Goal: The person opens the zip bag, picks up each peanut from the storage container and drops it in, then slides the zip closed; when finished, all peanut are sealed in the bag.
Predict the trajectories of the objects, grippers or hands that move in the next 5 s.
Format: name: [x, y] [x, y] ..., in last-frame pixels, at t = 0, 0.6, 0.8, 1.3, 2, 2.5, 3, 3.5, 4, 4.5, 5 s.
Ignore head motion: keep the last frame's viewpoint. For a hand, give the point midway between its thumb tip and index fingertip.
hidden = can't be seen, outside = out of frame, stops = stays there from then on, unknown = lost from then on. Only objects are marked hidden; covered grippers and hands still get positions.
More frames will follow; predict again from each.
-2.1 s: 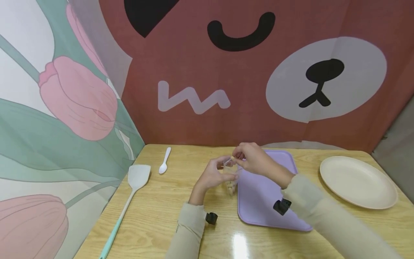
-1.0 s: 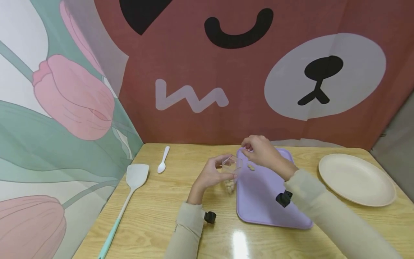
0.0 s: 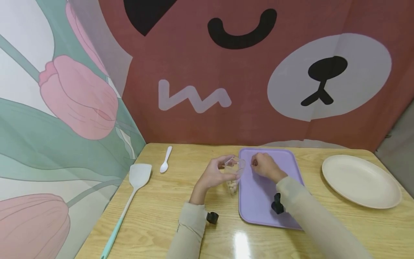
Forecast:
peanut in shell: [253, 167] [236, 153] [232, 158] hidden hidden hidden hidden hidden hidden hidden hidden
peanut in shell: hidden hidden hidden hidden [260, 163] [260, 163] [258, 162] [250, 157] [240, 151] hidden hidden
right hand: [255, 165] [238, 153] [234, 158] [232, 160] [248, 147] [262, 159] [260, 162] [260, 157] [243, 152] [234, 161] [233, 162]

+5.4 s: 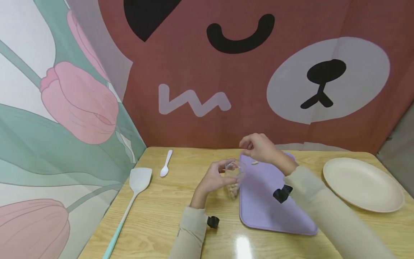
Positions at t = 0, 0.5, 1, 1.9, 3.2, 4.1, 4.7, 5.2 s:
clear zip bag: [234, 181] [234, 179] [234, 180] [234, 180] [233, 181] [254, 174] [253, 183] [255, 180]
peanut in shell: [255, 163] [255, 163] [252, 164] [241, 148] hidden hidden hidden hidden
left hand: [240, 169] [240, 168] [240, 169] [241, 169] [239, 167] [239, 159] [245, 164] [247, 164]
right hand: [243, 152] [253, 157] [254, 164] [244, 150] [239, 174] [271, 158] [253, 168] [253, 166]

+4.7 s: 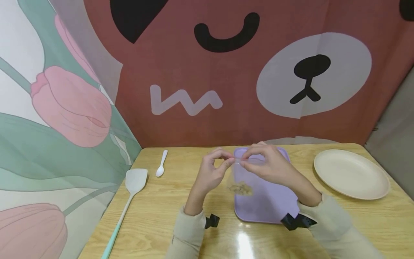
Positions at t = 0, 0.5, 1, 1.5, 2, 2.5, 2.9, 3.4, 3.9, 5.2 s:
right hand: [243, 163] [242, 161] [241, 160] [245, 162] [249, 159] [246, 160] [244, 159] [247, 159] [253, 158] [257, 161]

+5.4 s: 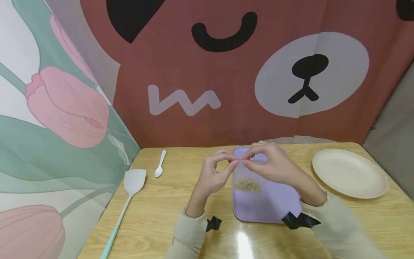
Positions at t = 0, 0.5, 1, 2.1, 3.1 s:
left hand: [240, 163] [238, 161] [236, 159] [232, 157] unknown
right hand: [245, 163] [242, 163] [238, 161] [263, 165] unknown

